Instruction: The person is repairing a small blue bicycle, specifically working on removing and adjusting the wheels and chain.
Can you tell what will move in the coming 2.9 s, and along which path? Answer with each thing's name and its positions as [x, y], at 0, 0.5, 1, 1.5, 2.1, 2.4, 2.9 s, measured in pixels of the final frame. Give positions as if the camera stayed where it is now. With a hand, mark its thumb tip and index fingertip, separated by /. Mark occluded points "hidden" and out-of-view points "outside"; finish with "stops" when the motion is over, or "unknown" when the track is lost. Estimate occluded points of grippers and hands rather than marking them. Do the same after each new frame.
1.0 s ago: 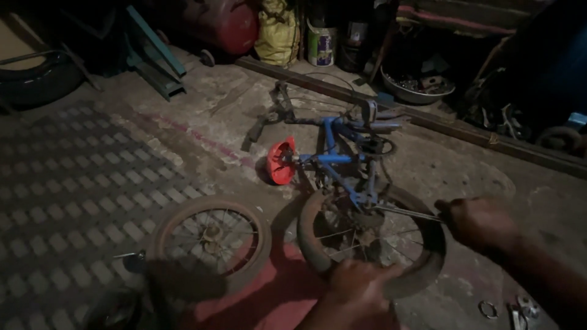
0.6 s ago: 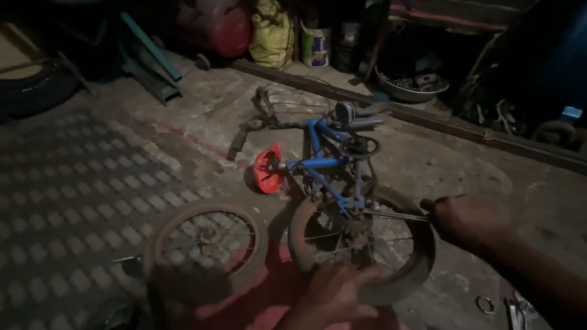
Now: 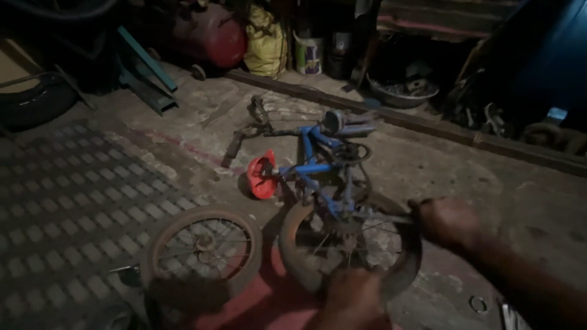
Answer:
small blue bicycle: [323, 176] [323, 181] [308, 180] [306, 183] [312, 179] [315, 179] [319, 178]
long silver ring wrench: [387, 217] [404, 218] [403, 188] [395, 240] [388, 239] [387, 236] [395, 232]
left hand: [382, 301]/[378, 284] [374, 320]/[378, 294] [339, 220]/[333, 211] [279, 211]/[283, 206] [283, 180]/[275, 175] [264, 182]/[251, 174] [261, 180]/[243, 181]
right hand: [416, 218]/[418, 213] [440, 206]/[435, 197] [430, 213]/[433, 211] [430, 259]/[436, 272] [420, 278]/[422, 275] [426, 270]/[425, 263] [431, 257]/[430, 239]

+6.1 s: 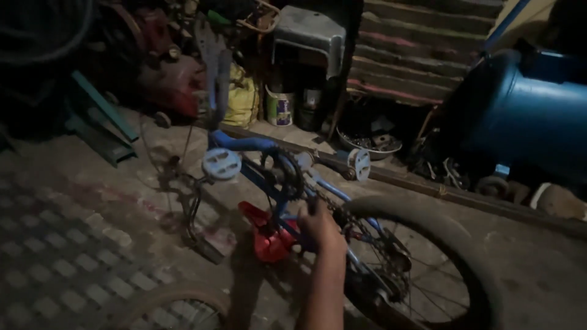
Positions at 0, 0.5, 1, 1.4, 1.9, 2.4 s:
small blue bicycle: [298, 206] [283, 222] [294, 217] [302, 223] [283, 219] [274, 213]
left hand: [321, 202]/[312, 204] [334, 250]/[331, 248] unknown

